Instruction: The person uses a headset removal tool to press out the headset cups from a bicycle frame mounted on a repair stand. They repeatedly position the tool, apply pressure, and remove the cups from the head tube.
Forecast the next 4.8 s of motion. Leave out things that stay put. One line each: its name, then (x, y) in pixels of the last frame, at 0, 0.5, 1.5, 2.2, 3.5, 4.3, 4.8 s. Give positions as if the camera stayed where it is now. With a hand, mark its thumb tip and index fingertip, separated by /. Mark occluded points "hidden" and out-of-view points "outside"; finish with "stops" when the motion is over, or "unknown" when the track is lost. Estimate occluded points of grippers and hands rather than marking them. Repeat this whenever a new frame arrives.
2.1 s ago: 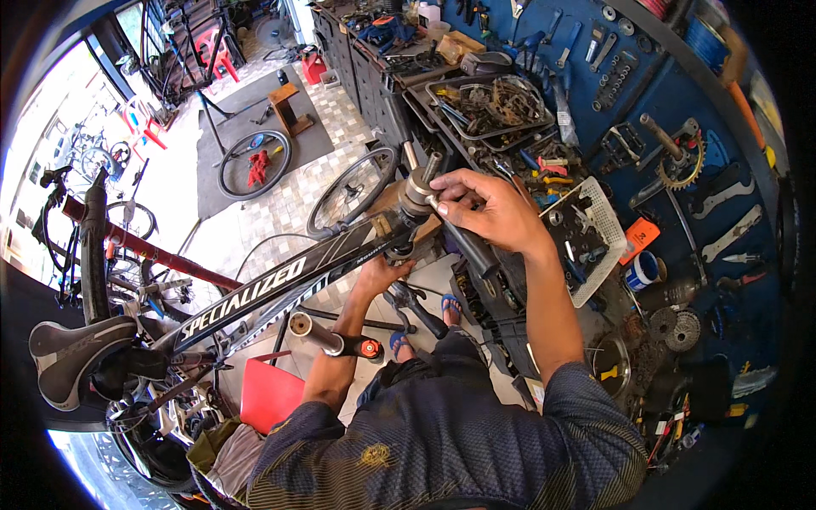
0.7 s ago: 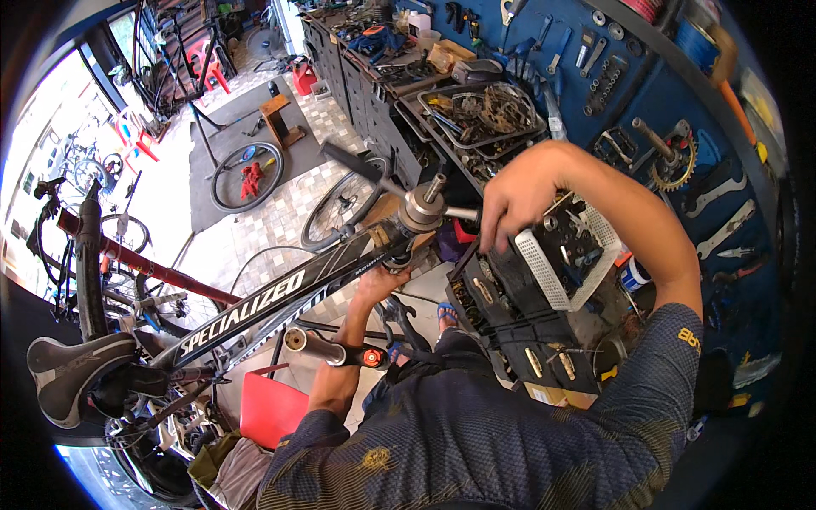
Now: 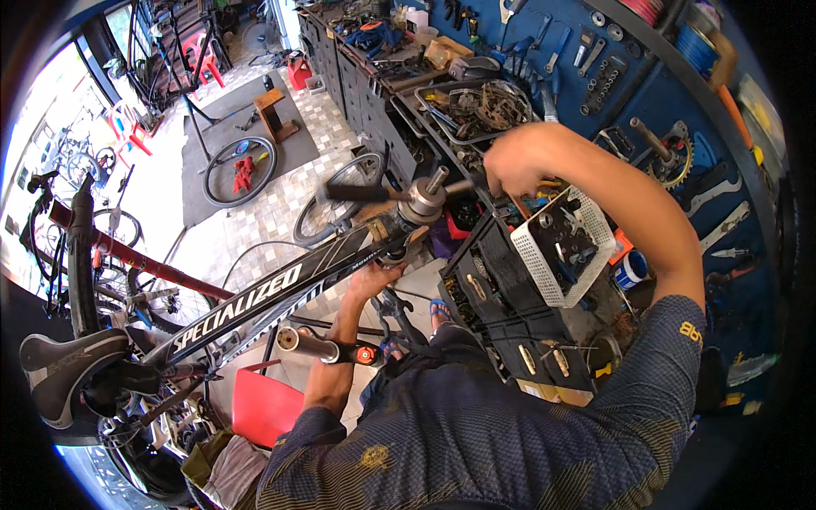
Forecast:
headset press tool with two black handles: (423, 201) (406, 220) (404, 209) (419, 198) stops
suspension fork with silver steerer tube: (333, 351) (335, 349) (347, 338) (341, 345) stops
left hand: (403, 269)/(393, 250) (404, 262)/(397, 241) (413, 254)/(411, 236) (406, 261)/(400, 247) (413, 267)/(400, 245) (412, 249)/(398, 235) (413, 252)/(401, 232)
right hand: (519, 187)/(507, 200) (426, 223)/(389, 237) (418, 203)/(376, 194) (422, 152)/(409, 144) (435, 222)/(441, 194) (447, 227)/(464, 213) (460, 260)/(467, 258)

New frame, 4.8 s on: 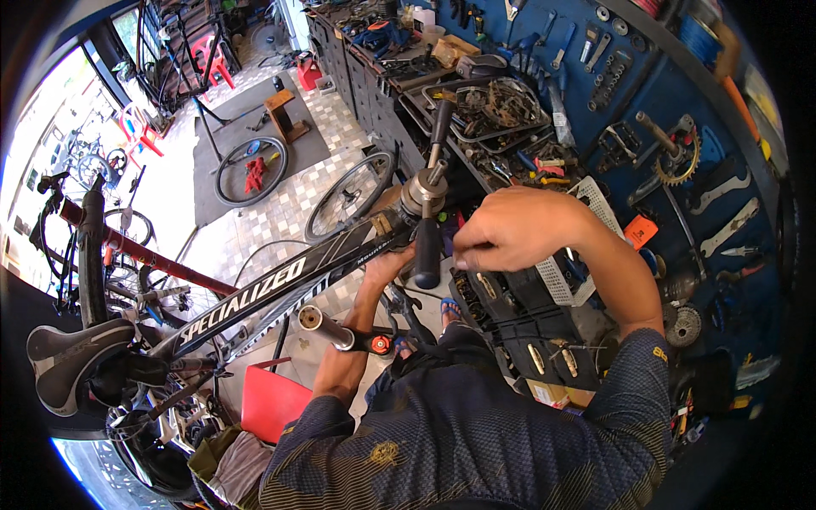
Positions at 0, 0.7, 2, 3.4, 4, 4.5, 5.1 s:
right hand: (463, 255)/(471, 254) (482, 144)/(469, 143) (466, 194)/(471, 181) (455, 173)/(455, 170) (463, 156)/(452, 130) (494, 243)/(492, 211) (465, 156)/(464, 138)

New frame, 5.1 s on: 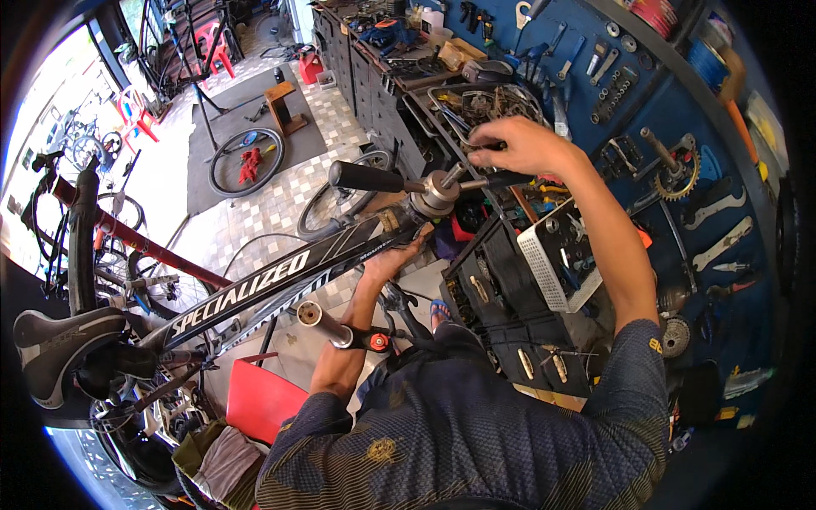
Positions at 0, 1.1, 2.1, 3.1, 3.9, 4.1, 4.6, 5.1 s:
headset press tool with two black handles: (435, 194) (433, 188) (431, 188) (433, 182) (440, 186) (437, 185) (484, 158) (487, 150)
suspension fork with silver steerer tube: (345, 338) (348, 337) (349, 340) (350, 335) (349, 338) (348, 335) (391, 326) (408, 313)
left hand: (421, 243)/(408, 227) (423, 239)/(410, 225) (410, 248)/(405, 236) (426, 238)/(419, 224) (423, 244)/(419, 230) (425, 237)/(420, 224) (444, 226)/(435, 207) (446, 224)/(438, 199)
right hand: (474, 158)/(474, 140) (496, 217)/(506, 201) (448, 142)/(456, 124) (380, 295)/(378, 221) (492, 194)/(505, 177) (446, 256)/(465, 220) (506, 157)/(498, 142) (512, 140)/(492, 99)

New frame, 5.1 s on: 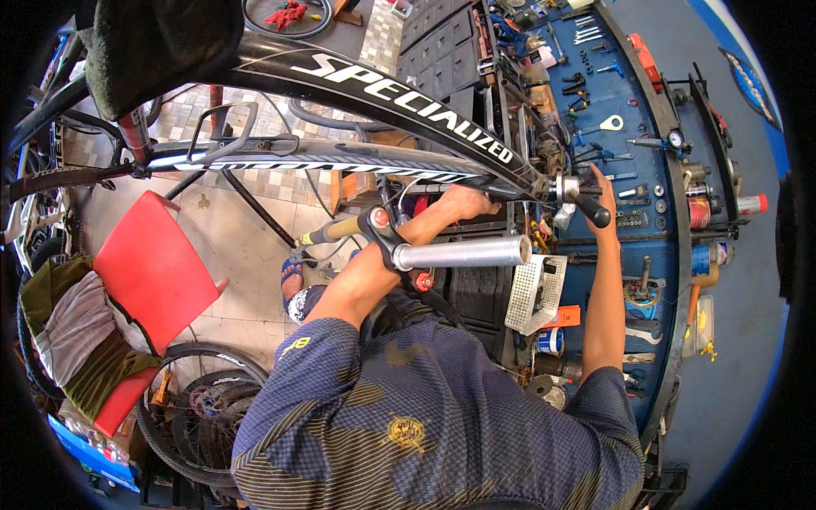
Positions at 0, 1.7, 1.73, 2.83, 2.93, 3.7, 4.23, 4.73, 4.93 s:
headset press tool with two black handles: (566, 189) (515, 190) (515, 189) (518, 178) (516, 176) (531, 176) (522, 180) (514, 183) (522, 183)
suspension fork with silver steerer tube: (398, 256) (377, 268) (376, 267) (376, 262) (377, 262) (365, 248) (355, 251) (369, 259) (366, 257)
left hand: (498, 209)/(499, 186) (476, 214)/(473, 196) (476, 212)/(473, 194) (474, 200)/(469, 184) (476, 199)/(471, 185) (474, 200)/(467, 185) (464, 200)/(464, 185) (468, 203)/(468, 184) (467, 198)/(471, 170)
right hand: (578, 196)/(592, 165) (560, 152)/(569, 152) (560, 151)/(570, 152) (556, 120)/(565, 119) (555, 132)/(565, 130) (594, 249)/(578, 216) (519, 126)/(520, 119) (570, 161)/(556, 177) (565, 227)/(573, 214)

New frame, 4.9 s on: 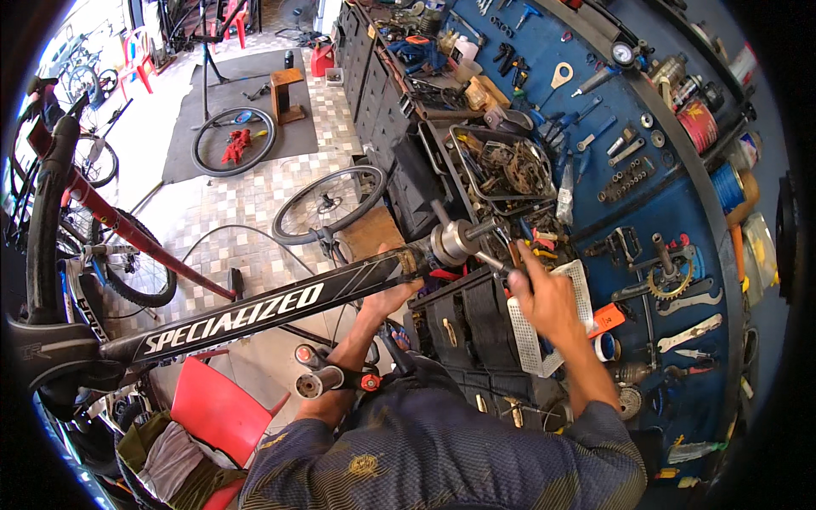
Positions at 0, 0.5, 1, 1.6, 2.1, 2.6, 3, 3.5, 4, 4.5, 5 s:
headset press tool with two black handles: (454, 242) (453, 243) (454, 240) (454, 250) (452, 244) (449, 238) (447, 244) (451, 234) (435, 243) (435, 262) (434, 236)
suspension fork with silver steerer tube: (335, 376) (337, 381) (345, 380) (344, 387) (343, 381) (335, 366) (316, 364) (317, 367) (313, 369) (324, 380) (319, 365)
left hand: (416, 278)/(405, 251) (423, 279)/(418, 265) (422, 276)/(414, 262) (420, 283)/(404, 260) (418, 280)/(408, 256) (416, 271)/(404, 251) (421, 285)/(409, 252) (412, 284)/(410, 267) (405, 285)/(410, 268) (410, 294)/(396, 262) (406, 293)/(404, 268)
right hand: (512, 275)/(525, 248) (430, 339)/(412, 323) (405, 142)/(401, 138) (487, 195)/(484, 186) (486, 231)/(500, 223) (445, 330)/(490, 268) (453, 349)/(472, 338) (336, 194)/(358, 202) (486, 246)/(504, 226) (495, 287)/(496, 291) (413, 264)/(404, 270)

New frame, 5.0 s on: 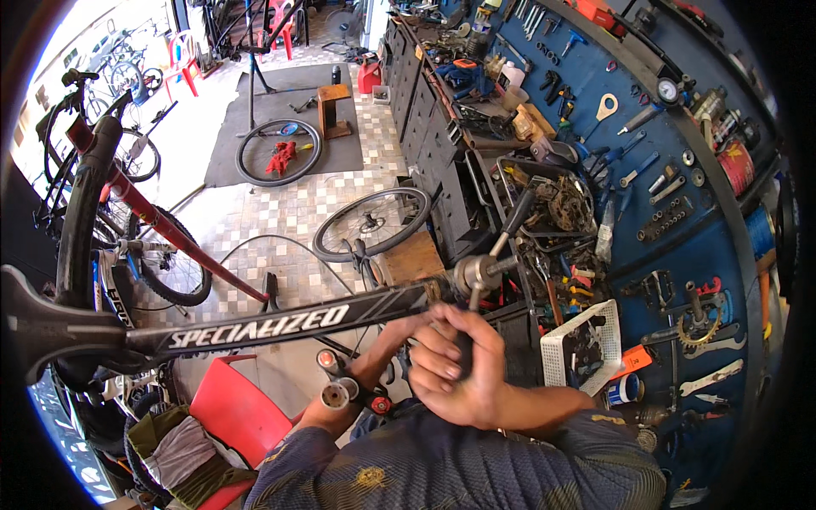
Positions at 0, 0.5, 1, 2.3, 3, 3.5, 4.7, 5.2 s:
headset press tool with two black handles: (476, 275) (454, 268) (452, 264) (461, 269) (444, 273) (423, 272) (537, 225) (540, 229)
suspension fork with silver steerer tube: (348, 386) (343, 384) (369, 392) (366, 389) (362, 392) (369, 394) (438, 367) (423, 369)
black Specialized bicycle frame: (281, 326) (281, 326) (279, 316) (282, 274) (289, 277) (273, 271) (260, 313) (258, 314)
left hand: (443, 325)/(443, 300) (420, 316)/(427, 300) (440, 291)/(425, 265) (449, 293)/(428, 272) (439, 296)/(419, 272) (427, 294)/(409, 273) (461, 279)/(445, 255) (459, 293)/(443, 260)
right hand: (454, 309)/(446, 316) (504, 328)/(509, 310) (497, 224)/(497, 215) (511, 266)/(525, 256) (656, 144)/(602, 126) (598, 147)/(541, 124) (599, 226)/(574, 216) (588, 215)/(581, 216)

